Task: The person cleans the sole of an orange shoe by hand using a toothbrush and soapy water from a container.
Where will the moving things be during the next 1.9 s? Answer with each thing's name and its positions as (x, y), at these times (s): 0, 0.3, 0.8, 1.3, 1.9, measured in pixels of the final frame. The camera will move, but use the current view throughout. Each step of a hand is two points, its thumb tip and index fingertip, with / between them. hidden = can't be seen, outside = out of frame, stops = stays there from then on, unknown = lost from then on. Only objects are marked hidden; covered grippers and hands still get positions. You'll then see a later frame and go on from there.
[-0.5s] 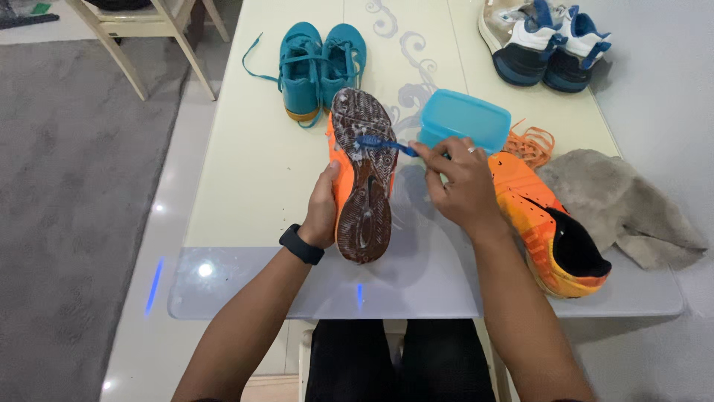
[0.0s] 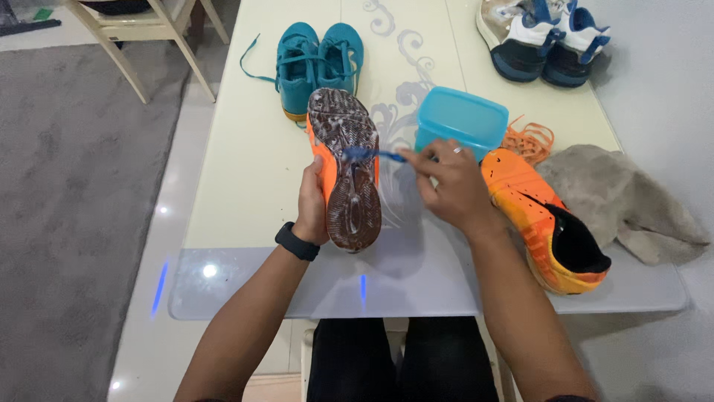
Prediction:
orange shoe with soapy brown sole: (345, 169) (337, 167) (335, 170) (332, 170) (327, 175)
blue toothbrush: (389, 155) (389, 154) (380, 165) (376, 165) (361, 182)
right hand: (420, 172)/(399, 164) (421, 170)/(403, 166) (414, 175)/(392, 173) (404, 178)/(388, 171) (389, 195)/(369, 186)

